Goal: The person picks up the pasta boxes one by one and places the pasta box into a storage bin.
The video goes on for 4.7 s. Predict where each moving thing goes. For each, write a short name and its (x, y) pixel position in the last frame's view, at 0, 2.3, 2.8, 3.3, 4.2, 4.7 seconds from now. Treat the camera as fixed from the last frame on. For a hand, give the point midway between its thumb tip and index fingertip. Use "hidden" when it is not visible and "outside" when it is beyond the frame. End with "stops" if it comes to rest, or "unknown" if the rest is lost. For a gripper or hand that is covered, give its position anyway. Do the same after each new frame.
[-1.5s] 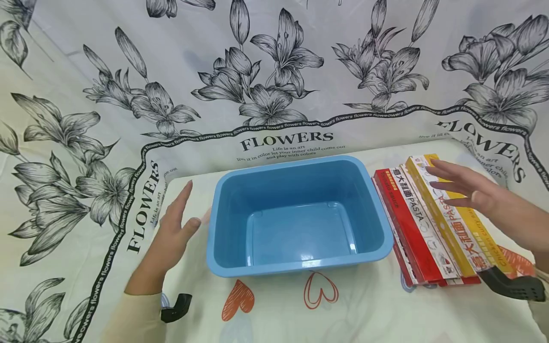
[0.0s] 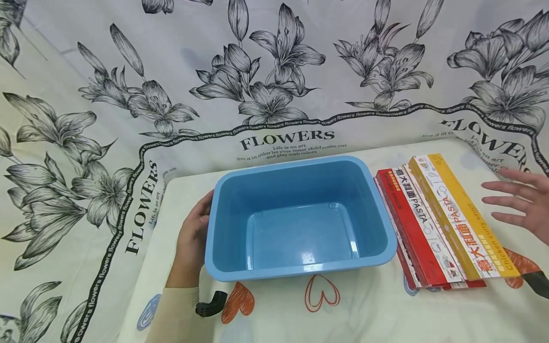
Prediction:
yellow pasta box: (460, 213) (460, 214) (463, 211) (467, 208) (473, 202) (471, 196)
right hand: (515, 171) (470, 213) unknown

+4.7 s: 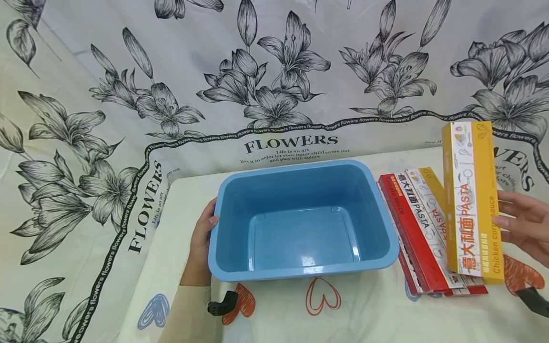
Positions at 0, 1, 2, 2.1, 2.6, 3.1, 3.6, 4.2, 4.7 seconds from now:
yellow pasta box: (474, 201) (457, 186) (444, 178) (443, 177) (438, 174) (427, 170) (422, 163) (416, 150) (387, 154)
right hand: (482, 206) (467, 198) (457, 193) (457, 194) (452, 192) (445, 191) (442, 187) (440, 179) (418, 183)

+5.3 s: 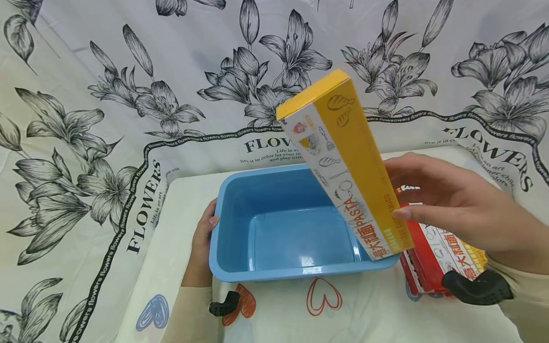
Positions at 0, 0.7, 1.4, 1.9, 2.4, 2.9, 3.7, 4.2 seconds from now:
yellow pasta box: (352, 171) (322, 182) (301, 198) (293, 211) (294, 224) (298, 235) (299, 247) (300, 249)
right hand: (384, 189) (355, 194) (329, 205) (319, 213) (316, 222) (315, 231) (310, 242) (309, 244)

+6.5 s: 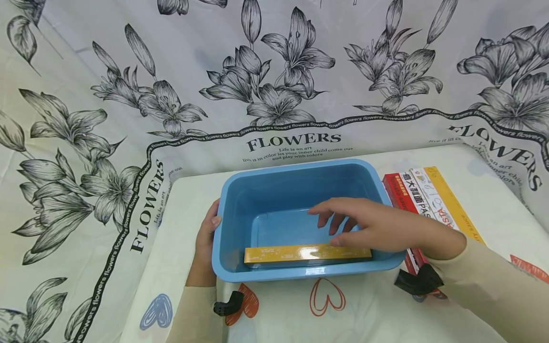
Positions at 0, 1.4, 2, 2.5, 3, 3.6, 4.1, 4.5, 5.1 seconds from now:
right hand: (313, 228) (354, 207) (376, 195) (391, 191) (408, 187) (432, 184) (448, 180) (456, 176) (466, 175)

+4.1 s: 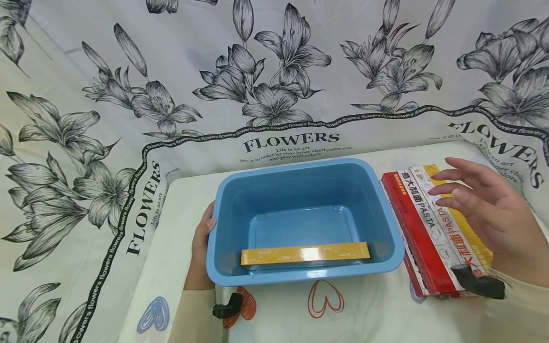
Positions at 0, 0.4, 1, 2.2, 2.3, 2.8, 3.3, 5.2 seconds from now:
right hand: (447, 179) (455, 175) (465, 174) (480, 187) (478, 189) (470, 197) (465, 204) (461, 211)

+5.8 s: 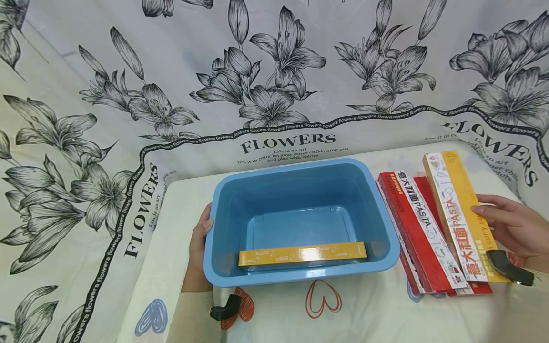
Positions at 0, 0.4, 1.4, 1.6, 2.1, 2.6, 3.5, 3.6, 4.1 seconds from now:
yellow pasta box: (464, 215) (470, 210) (479, 198) (481, 195) (484, 187) (485, 181) (480, 174) (478, 173) (477, 170)

